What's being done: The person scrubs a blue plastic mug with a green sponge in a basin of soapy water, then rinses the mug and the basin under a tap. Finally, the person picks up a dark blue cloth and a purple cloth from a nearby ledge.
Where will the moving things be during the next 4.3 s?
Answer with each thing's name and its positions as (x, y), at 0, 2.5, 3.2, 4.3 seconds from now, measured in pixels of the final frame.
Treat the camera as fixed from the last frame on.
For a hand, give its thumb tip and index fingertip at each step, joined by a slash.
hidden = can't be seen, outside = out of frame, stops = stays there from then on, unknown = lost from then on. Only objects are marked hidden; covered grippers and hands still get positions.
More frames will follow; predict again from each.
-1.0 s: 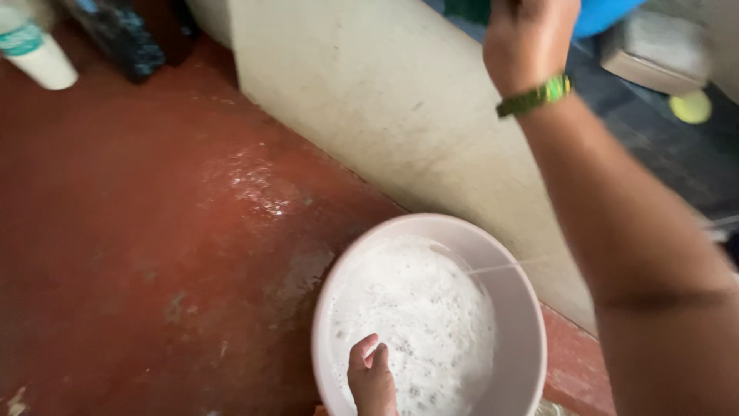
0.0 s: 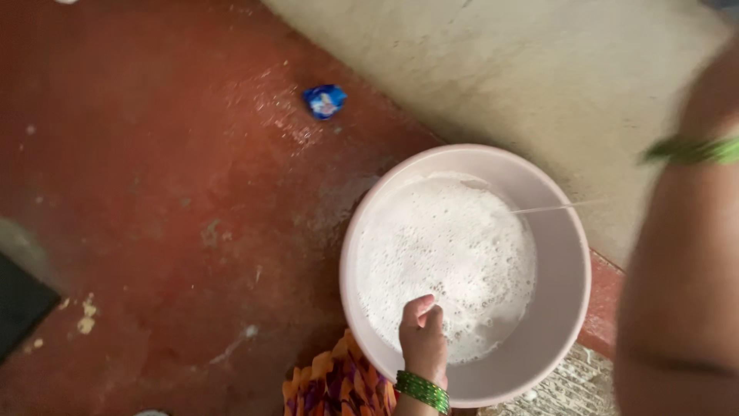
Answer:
pink plastic basin: (464, 275) (464, 275) (464, 275) (487, 224)
left hand: (438, 311)/(434, 300) (440, 293)/(435, 283) (454, 307)/(451, 299) (409, 310)/(393, 309)
right hand: (666, 14)/(684, 8) (481, 139)/(486, 120) (478, 179)/(484, 174) (503, 371)/(492, 359)

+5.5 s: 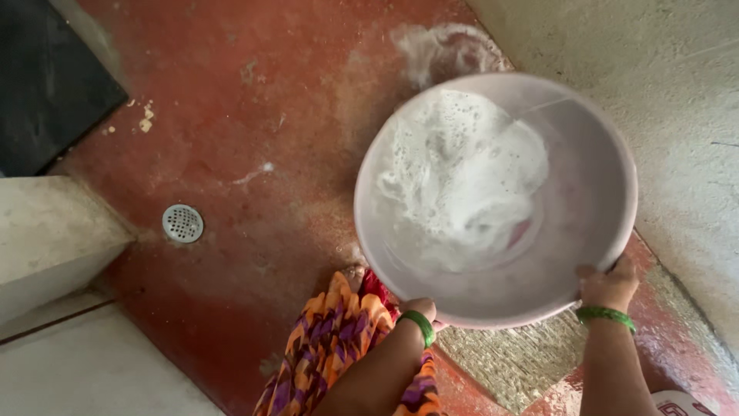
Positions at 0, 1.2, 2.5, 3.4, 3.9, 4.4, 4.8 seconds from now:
pink plastic basin: (494, 201) (457, 173) (504, 201) (513, 205) (504, 194) (501, 207) (492, 214)
left hand: (433, 305)/(416, 292) (436, 307)/(419, 293) (478, 247)/(454, 222) (645, 223)/(645, 189) (663, 206)/(651, 194) (622, 217)/(631, 197) (610, 204)/(617, 188)
right hand: (584, 280)/(599, 262) (466, 232)/(491, 196) (588, 297)/(577, 304) outside (705, 159)/(683, 151) (665, 175)/(664, 165) (656, 171)/(647, 165)

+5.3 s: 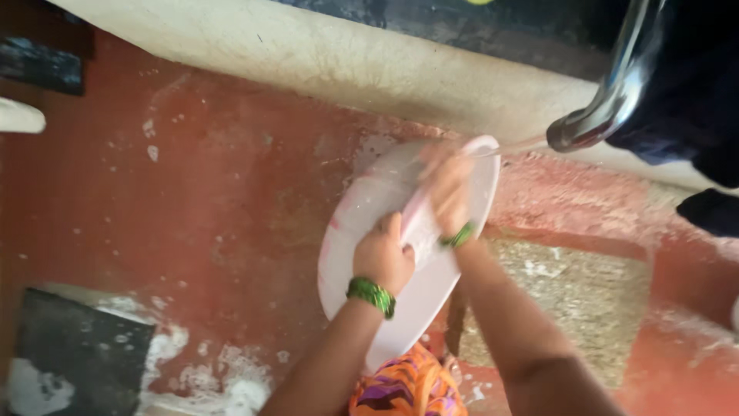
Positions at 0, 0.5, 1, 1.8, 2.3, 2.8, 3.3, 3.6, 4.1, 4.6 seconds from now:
pink plastic basin: (404, 248) (403, 248) (403, 251) (401, 252) (398, 255) (412, 237) (453, 240) (478, 257) (471, 277) (485, 268)
left hand: (406, 242)/(396, 221) (399, 260)/(390, 232) (398, 260)/(387, 234) (405, 269)/(394, 252) (397, 255)/(380, 241) (389, 244)/(378, 226) (414, 246)/(407, 227) (438, 259)/(431, 241) (442, 275)/(431, 263) (446, 275)/(433, 257)
right hand: (462, 142)/(452, 129) (445, 138)/(438, 125) (446, 165)/(433, 161) (454, 152)/(441, 154) (436, 170)/(417, 173) (443, 162)/(454, 149) (431, 233)/(431, 228) (385, 296)/(365, 290) (429, 316)/(432, 286) (424, 287)/(423, 274)

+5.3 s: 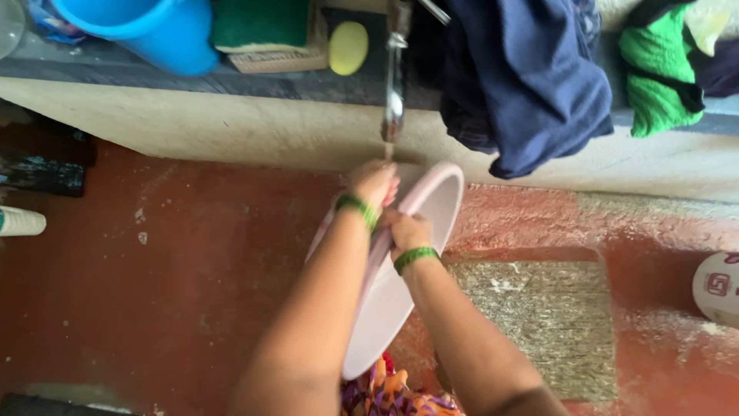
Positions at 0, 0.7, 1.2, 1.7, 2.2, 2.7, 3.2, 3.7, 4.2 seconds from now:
pink plastic basin: (387, 266) (402, 195) (441, 194) (426, 165) (439, 160) (436, 155) (394, 144) (327, 206) (335, 204)
chrome tap with lever handle: (396, 46) (396, 46) (396, 46) (396, 46) (396, 46) (396, 46) (396, 46) (396, 46) (416, 35)
left hand: (393, 168)/(395, 172) (403, 144)/(403, 146) (425, 137)/(423, 142) (434, 134)/(435, 137) (448, 138)/(449, 139) (410, 109)/(403, 114) (348, 159)/(370, 135) (285, 180)/(281, 169) (290, 193)/(283, 180)
right hand: (400, 226)/(403, 220) (429, 214)/(434, 215) (445, 205)/(450, 207) (433, 169)/(447, 169) (432, 176)/(442, 177) (437, 171)/(446, 171) (399, 142)/(409, 141) (403, 35)/(421, 8) outside

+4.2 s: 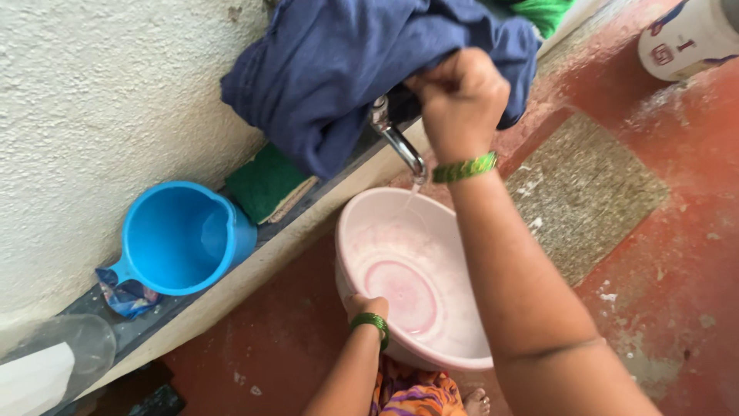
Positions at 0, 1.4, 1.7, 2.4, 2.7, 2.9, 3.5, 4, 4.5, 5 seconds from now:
pink plastic basin: (413, 281) (431, 257) (427, 258) (426, 262) (428, 256) (430, 245) (520, 258) (502, 271) (435, 252) (434, 254)
chrome tap with lever handle: (386, 125) (368, 126) stops
left hand: (378, 306)/(358, 298) (373, 264)/(372, 277) (371, 263)/(378, 272) (366, 265)/(374, 281) (367, 259)/(374, 272) (368, 251)/(370, 262) (515, 205)/(497, 215) (477, 220)/(462, 221) (384, 253)/(376, 255) (393, 253)/(383, 258)
right hand: (419, 76)/(447, 85) (444, 327)/(456, 319) (450, 319)/(463, 308) (446, 312)/(460, 298) (442, 313)/(456, 297) (445, 311)/(456, 297) (568, 286)/(579, 280) (550, 288)/(555, 283) (461, 296)/(470, 282) (454, 300)/(469, 287)

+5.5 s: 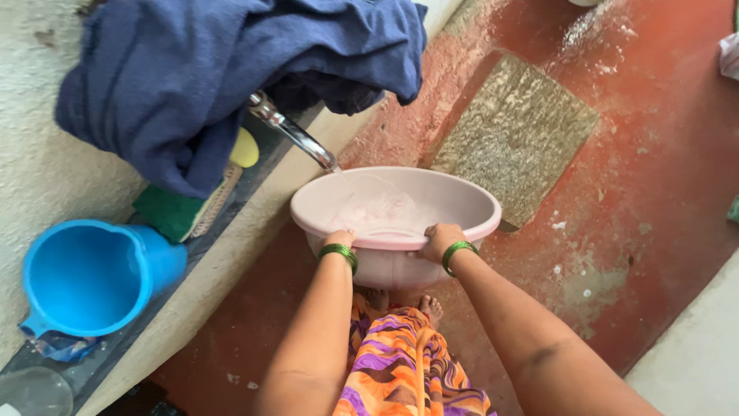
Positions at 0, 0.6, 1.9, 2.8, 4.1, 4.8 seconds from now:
pink plastic basin: (395, 223) (393, 221) (387, 213) (389, 204) (387, 213) (390, 213)
left hand: (353, 227)/(351, 236) (348, 226)/(345, 236) (344, 227)/(339, 235) (340, 214)/(335, 224) (339, 225)/(334, 236) (341, 224)/(336, 236)

